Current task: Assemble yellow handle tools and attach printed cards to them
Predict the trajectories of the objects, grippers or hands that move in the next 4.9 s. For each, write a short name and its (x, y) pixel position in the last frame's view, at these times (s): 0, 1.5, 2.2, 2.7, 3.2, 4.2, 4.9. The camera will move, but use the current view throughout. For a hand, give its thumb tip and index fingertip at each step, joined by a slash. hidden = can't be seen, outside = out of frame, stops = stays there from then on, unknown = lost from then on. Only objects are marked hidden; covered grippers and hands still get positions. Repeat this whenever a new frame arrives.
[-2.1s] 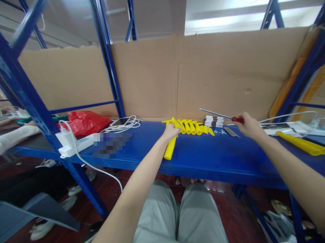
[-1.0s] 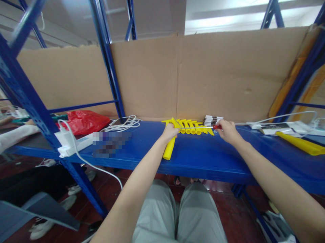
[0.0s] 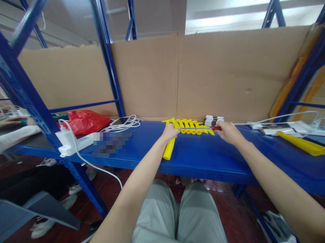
red-handled screwdriver: (206, 128) (201, 134) stops
left hand: (177, 131)/(180, 132) (173, 133)/(176, 133) (173, 135)/(172, 134) (172, 135)/(171, 132) stops
right hand: (215, 129)/(214, 129) (207, 135)/(208, 133) (207, 137)/(207, 136) stops

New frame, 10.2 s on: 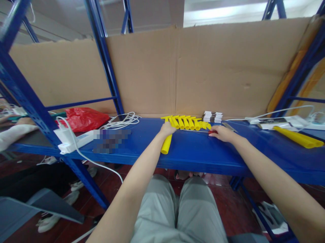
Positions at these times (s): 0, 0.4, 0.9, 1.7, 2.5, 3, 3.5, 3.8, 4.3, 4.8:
yellow T-shaped scraper handle: (168, 138) (170, 138) (171, 135) (180, 123) (183, 127) stops
left hand: (175, 130)/(175, 127) (173, 127)/(175, 125) (177, 123)/(177, 118) (179, 126)/(186, 119) (186, 129)/(192, 125) (188, 130)/(194, 127) (188, 130)/(193, 126) (187, 129)/(193, 126) stops
right hand: (209, 134)/(209, 135) (210, 132)/(212, 134) (214, 128)/(214, 132) (219, 126)/(215, 127) (215, 127)/(214, 128) unknown

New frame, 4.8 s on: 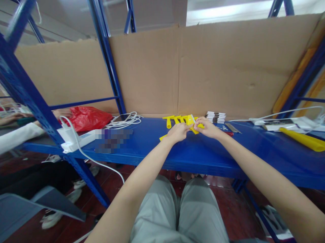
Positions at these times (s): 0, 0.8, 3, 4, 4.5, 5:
left hand: (187, 130)/(193, 125) (189, 132)/(196, 128) (186, 126)/(194, 121) (187, 126)/(194, 121) (187, 126)/(194, 120) (189, 122)/(186, 113)
right hand: (194, 127)/(195, 129) (195, 126)/(195, 120) (226, 129)/(228, 130) unknown

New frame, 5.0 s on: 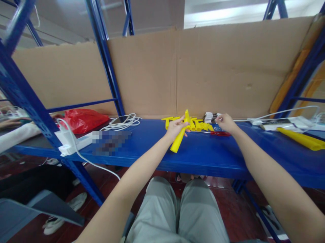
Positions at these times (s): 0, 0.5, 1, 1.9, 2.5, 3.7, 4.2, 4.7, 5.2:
yellow T-shaped scraper handle: (181, 134) (184, 137) (184, 137) (184, 138) (184, 138) (186, 139) (186, 139) (186, 140) (181, 133)
left hand: (187, 123)/(185, 114) (192, 130)/(190, 123) (191, 130)/(191, 124) (191, 130)/(191, 125) (192, 131)/(192, 125) (195, 132)/(196, 124) (195, 133)/(196, 124) (196, 133)/(196, 125) (188, 123)/(186, 115)
right hand: (215, 119)/(214, 122) (195, 121)/(196, 123) (194, 123)/(194, 124) (193, 124)/(195, 125) (192, 126)/(192, 124) (195, 126)/(194, 126) (196, 127)/(195, 127) (196, 126)/(195, 128) (198, 121)/(199, 123)

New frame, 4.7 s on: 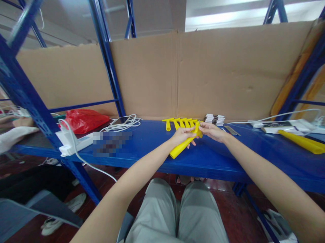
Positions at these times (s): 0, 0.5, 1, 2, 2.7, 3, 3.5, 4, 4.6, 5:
yellow T-shaped scraper handle: (186, 141) (182, 134) (175, 130) (175, 135) stops
red-handled screwdriver: (208, 134) (208, 134) (210, 136) (209, 121) stops
left hand: (197, 134)/(197, 127) (189, 125)/(187, 117) (180, 120)/(175, 114) (181, 124)/(178, 118) (182, 126)/(179, 119) stops
right hand: (197, 128)/(196, 129) (199, 123)/(200, 125) (214, 137)/(213, 136) (217, 124)/(216, 123) stops

